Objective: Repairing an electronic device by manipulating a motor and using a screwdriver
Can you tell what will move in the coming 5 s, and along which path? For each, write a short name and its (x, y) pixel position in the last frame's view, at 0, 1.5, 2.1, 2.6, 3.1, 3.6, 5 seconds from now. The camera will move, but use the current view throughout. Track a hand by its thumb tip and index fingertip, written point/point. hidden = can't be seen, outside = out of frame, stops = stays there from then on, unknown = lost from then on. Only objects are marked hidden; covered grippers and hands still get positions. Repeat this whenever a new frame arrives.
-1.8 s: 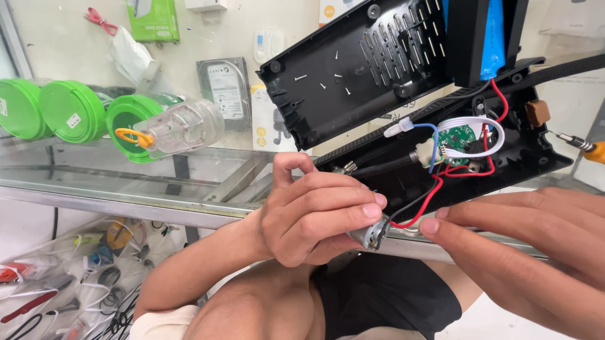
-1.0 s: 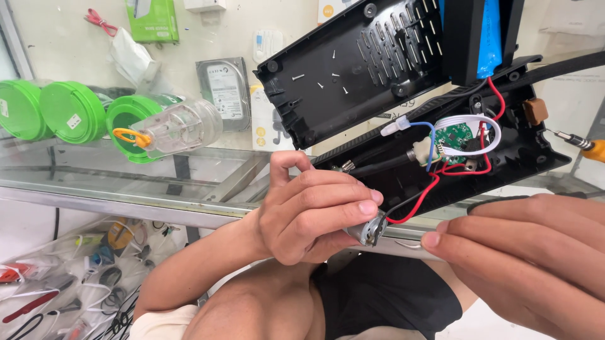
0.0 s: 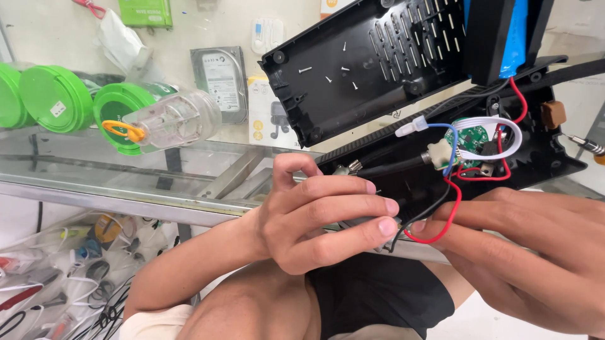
silver L-shaped hex key: (406, 236) (400, 250) (403, 250) (402, 250) (402, 249) (398, 255) (405, 247)
left hand: (379, 228)/(386, 225) (367, 228)/(376, 217) (368, 227)/(377, 219) (371, 228)/(377, 219) (376, 223)/(380, 223) (370, 227)/(376, 223) (371, 229)/(375, 227)
right hand: (442, 238)/(416, 225) (454, 269)/(417, 249) (445, 271)/(419, 243) (453, 277)/(420, 244) (459, 278)/(422, 246) (440, 261)/(412, 247) (429, 242)/(417, 230)

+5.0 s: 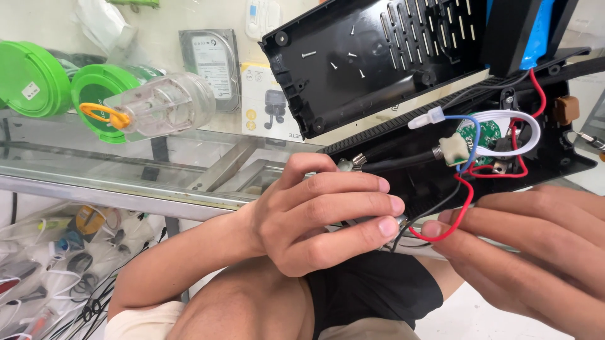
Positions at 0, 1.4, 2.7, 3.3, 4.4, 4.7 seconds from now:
silver cylindrical motor: (388, 236) (384, 237) (383, 236) (381, 234) (378, 233) (370, 230)
silver L-shaped hex key: (414, 246) (418, 245) (434, 244) (435, 245) (431, 239) (441, 238)
left hand: (381, 228)/(387, 226) (368, 228)/(383, 222) (384, 246)/(387, 210) (390, 255)/(387, 208) (388, 238)/(390, 209) (347, 229)/(369, 219)
right hand: (439, 240)/(429, 229) (438, 242)/(430, 221) (466, 240)/(460, 231) (473, 245)/(460, 231) (477, 242)/(454, 234) (473, 240)/(465, 231)

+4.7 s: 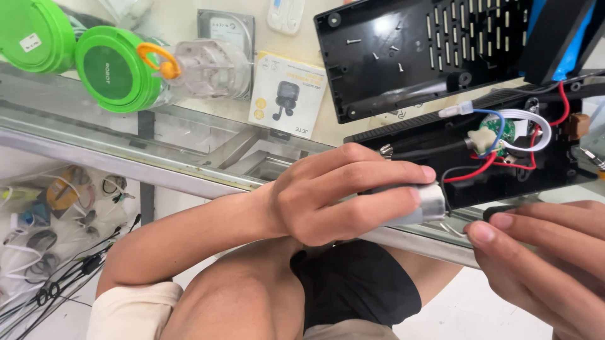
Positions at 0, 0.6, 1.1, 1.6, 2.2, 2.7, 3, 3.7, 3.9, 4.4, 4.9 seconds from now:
silver cylindrical motor: (416, 204) (479, 262) (479, 279) (477, 293) (456, 255) (440, 225) (448, 232) (469, 247) (467, 248) (448, 248) (451, 234)
silver L-shaped hex key: (455, 231) (514, 253) (529, 258) (534, 260) (548, 256) (546, 254) (556, 259) (540, 272) (533, 284) (588, 317) (495, 263)
left hand: (394, 202)/(414, 195) (454, 213)/(528, 248) (450, 225)/(553, 254) (462, 217)/(479, 252) (477, 208)/(470, 245) (426, 230)/(467, 210) (439, 242)/(466, 216) (465, 269)/(461, 217) (463, 268)/(454, 221) (429, 263)/(468, 221) (422, 239)/(476, 209)
right hand: (483, 235)/(481, 224) (527, 262)/(546, 246) (540, 263)/(564, 251) (542, 256)/(575, 246) (549, 262)/(583, 240) (551, 249)/(588, 236) (486, 236)/(546, 222) (500, 266)/(515, 227) (502, 264)/(509, 227) (504, 298)/(584, 252) (524, 267)/(549, 249)

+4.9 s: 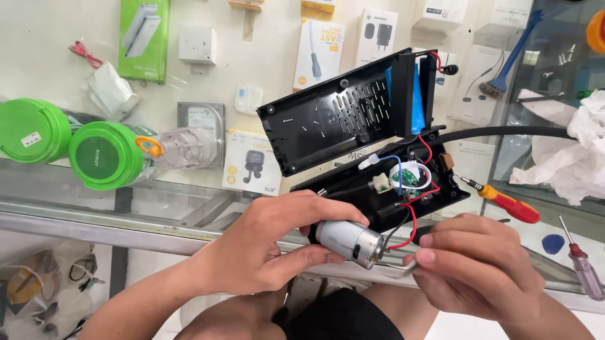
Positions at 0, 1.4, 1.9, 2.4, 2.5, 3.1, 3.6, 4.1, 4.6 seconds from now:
silver cylindrical motor: (349, 242) (351, 247) (349, 246) (342, 247) (342, 246) (346, 241) (341, 227) (345, 237) (337, 234)
silver L-shaped hex key: (399, 266) (390, 277) (393, 276) (394, 269) (392, 264) (392, 257) (418, 247) hidden hidden
left hand: (333, 249)/(359, 223) (335, 251)/(361, 229) (335, 257)/(356, 227) (334, 268)/(344, 227) (335, 270)/(344, 227) (346, 261)/(344, 223) (341, 243)/(340, 209) (346, 250)/(347, 215) (339, 244)/(336, 211)
right hand: (417, 266)/(427, 249) (409, 260)/(416, 253) (406, 266)/(416, 253) (410, 261)/(418, 249) (410, 257)/(418, 248) (406, 247)/(417, 245) (432, 232)/(444, 230) (526, 126)/(532, 112) (533, 80)/(558, 40)

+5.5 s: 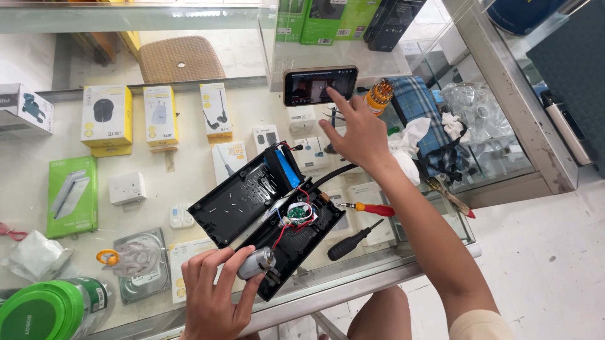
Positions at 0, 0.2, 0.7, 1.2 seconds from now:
silver cylindrical motor: (256, 263) (257, 263) (271, 270) (283, 257)
left hand: (260, 273)/(250, 249) (260, 272)/(251, 250) (275, 278)/(268, 253) (289, 267)/(283, 246)
right hand: (322, 121)/(330, 90) (345, 146)/(346, 117) (346, 201)/(341, 192) (385, 231)/(381, 228)

